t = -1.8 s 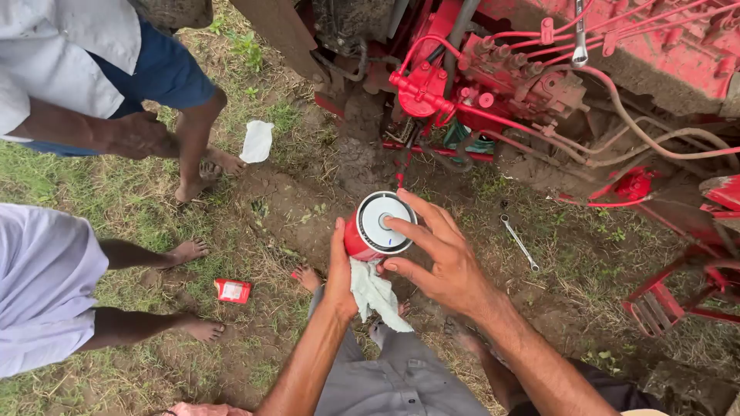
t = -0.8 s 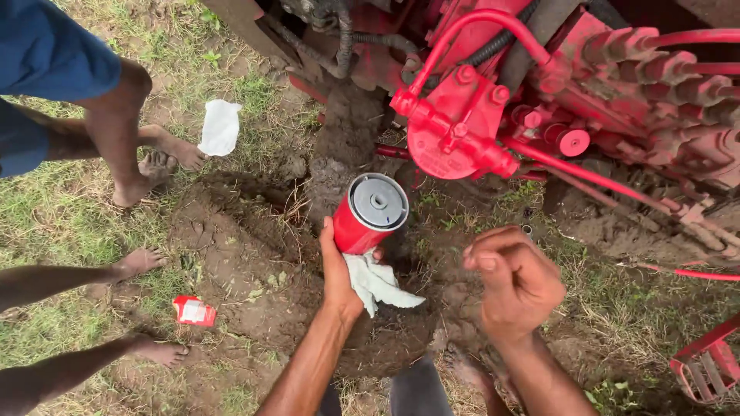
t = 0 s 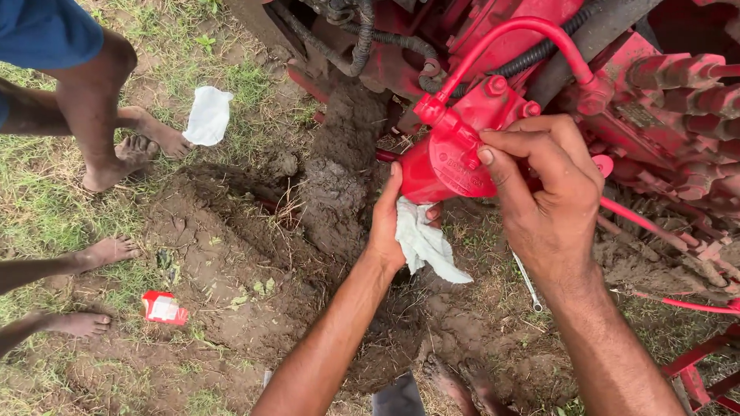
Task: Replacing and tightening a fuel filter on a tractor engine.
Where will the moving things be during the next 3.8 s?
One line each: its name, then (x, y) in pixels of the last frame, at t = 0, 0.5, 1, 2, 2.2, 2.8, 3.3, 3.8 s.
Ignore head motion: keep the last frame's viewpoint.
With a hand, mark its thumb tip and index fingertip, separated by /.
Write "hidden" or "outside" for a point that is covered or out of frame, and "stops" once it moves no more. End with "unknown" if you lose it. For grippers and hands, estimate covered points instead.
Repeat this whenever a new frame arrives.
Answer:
red fuel filter canister: (421, 173) (426, 173) (429, 170) (441, 158) (444, 159) (444, 162) (434, 162) (427, 164)
white wiping cloth: (427, 243) (429, 244) (423, 237) (407, 219) (410, 219) (407, 212) (402, 213) (400, 212)
red filter centre bolt: (479, 140) (482, 139) (491, 151) hidden hidden hidden hidden hidden
left hand: (391, 165)/(433, 176) (396, 158)/(440, 175) (406, 144)/(443, 175) (418, 138)/(457, 157) (422, 150)/(456, 157) (431, 121)/(451, 156) (427, 123)/(441, 157) (425, 130)/(436, 162)
right hand: (485, 150)/(489, 136) (485, 153)/(494, 137) (507, 166)/(504, 143) (502, 130)/(536, 128) (505, 130)/(541, 131) (500, 114)/(539, 111) (509, 111)/(549, 118) (500, 117)/(533, 142)

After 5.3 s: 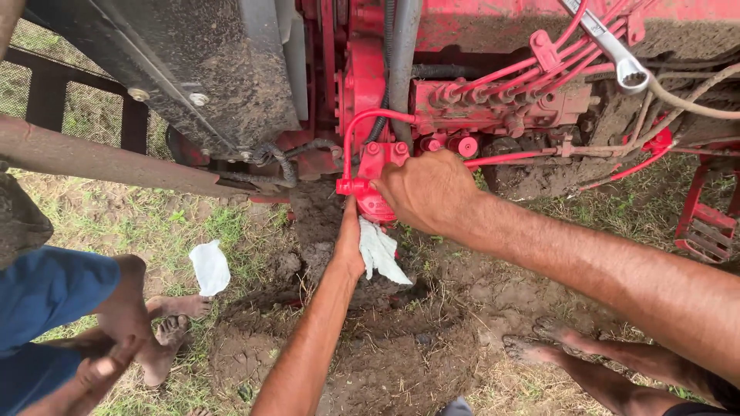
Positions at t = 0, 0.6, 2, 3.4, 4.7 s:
red fuel filter canister: (375, 213) (369, 213) hidden (422, 235) hidden
white wiping cloth: (379, 252) (362, 268) (456, 209) (447, 332) (356, 234)
large silver ring spanner: (601, 37) (601, 37) (601, 37) outside (416, 276)
red filter centre bolt: hidden hidden (368, 191) (368, 191) (397, 185)
left hand: (351, 192)/(376, 203) (345, 206)/(362, 215) (392, 262)/(386, 249) (443, 290)/(440, 295) (394, 178)/(385, 178)
right hand: (394, 189)/(408, 181) (401, 199)/(392, 177) (468, 220)/(463, 191) outside/(716, 51) (412, 244)/(395, 232)

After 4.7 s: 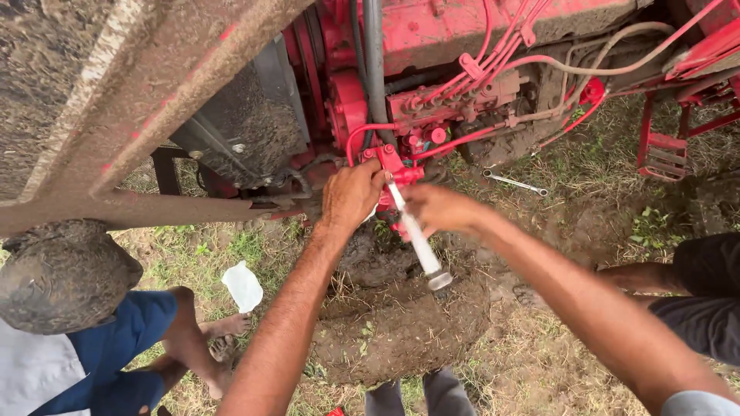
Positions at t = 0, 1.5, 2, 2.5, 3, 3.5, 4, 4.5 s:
white wiping cloth: (370, 213) (348, 220) stops
large silver ring spanner: (415, 231) (427, 221) (398, 237) (438, 162) (435, 158) (426, 200) (422, 228) (396, 202)
left hand: (386, 171)/(379, 173) (380, 170)/(372, 173) (379, 168)/(373, 170) (378, 172)/(372, 173) (378, 179)/(367, 182) (377, 174)/(367, 177) (381, 176)/(369, 181) (377, 173)/(369, 175)
right hand: (407, 211)/(395, 207) (410, 201)/(401, 204) (389, 206)/(380, 209) (418, 167)/(418, 171) (428, 166)/(419, 170) (425, 204)/(410, 202) (410, 204)/(402, 205) (395, 207)/(400, 196)

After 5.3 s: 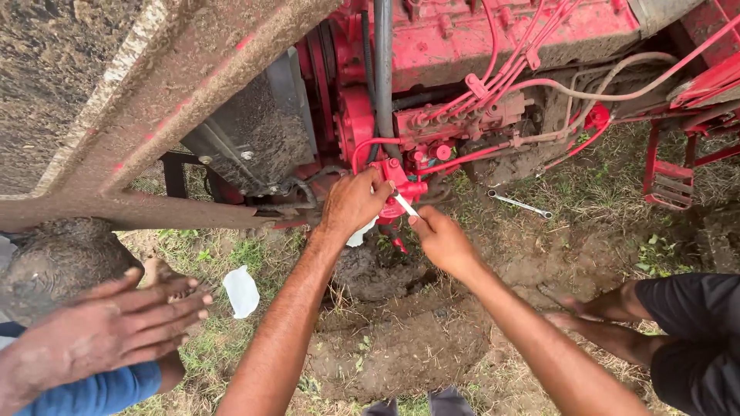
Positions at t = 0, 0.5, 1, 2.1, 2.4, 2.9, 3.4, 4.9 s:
large silver ring spanner: (425, 224) (446, 175) (440, 229) (435, 223) (455, 191) (447, 192) (449, 209) (448, 207)
right hand: (412, 218)/(419, 222) (412, 187)/(426, 181) (411, 211)/(424, 215) (409, 209)/(420, 211) (416, 194)/(425, 192) (437, 214)/(443, 183) (426, 222)/(438, 203) (437, 226)/(445, 200)

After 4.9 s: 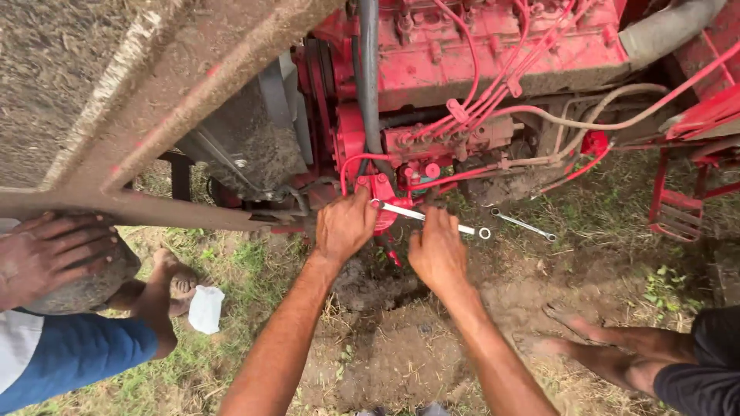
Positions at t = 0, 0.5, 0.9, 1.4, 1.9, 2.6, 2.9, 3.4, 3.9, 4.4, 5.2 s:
large silver ring spanner: (430, 218) (428, 183) (430, 189) (433, 195) (433, 208) (430, 226) (441, 222) (433, 198) (438, 206) (439, 210) (449, 211)
red filter centre bolt: (376, 205) (375, 201) (377, 203) (379, 210) (376, 207) (376, 212) (385, 210) (379, 211) (384, 211) (383, 209) (391, 212)
right hand: (417, 237)/(427, 212) (408, 181)/(420, 180) (453, 200)/(445, 176) (449, 212)/(450, 188) (447, 230)/(453, 204) (445, 234)/(448, 228) (454, 218)/(440, 215) (451, 209)/(455, 193) (450, 224)/(458, 203) (450, 232)/(458, 211) (470, 204)/(453, 206)

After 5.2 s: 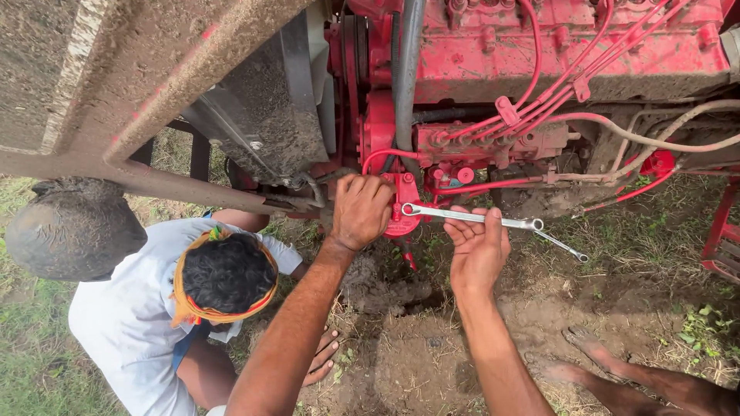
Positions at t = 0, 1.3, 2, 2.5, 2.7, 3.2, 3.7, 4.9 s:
white wiping cloth: hidden hidden hidden (391, 223) (396, 222) (398, 216) (338, 203) (402, 188)
large silver ring spanner: (473, 217) (463, 188) (465, 196) (466, 283) (465, 307) (480, 317) (514, 352) (497, 335)
left hand: (389, 205)/(390, 190) (395, 206)/(397, 192) (400, 202)/(400, 188) (364, 203)/(368, 186) (372, 211)/(374, 193) (379, 209)/(387, 192) (338, 203)/(323, 197) (397, 214)/(393, 198)
right hand: (497, 212)/(478, 213) (474, 205)/(477, 179) (478, 186)/(465, 190) (478, 267)/(464, 271) (473, 291)/(464, 295) (489, 302)/(478, 307) (522, 338)/(510, 341) (504, 321)/(491, 325)

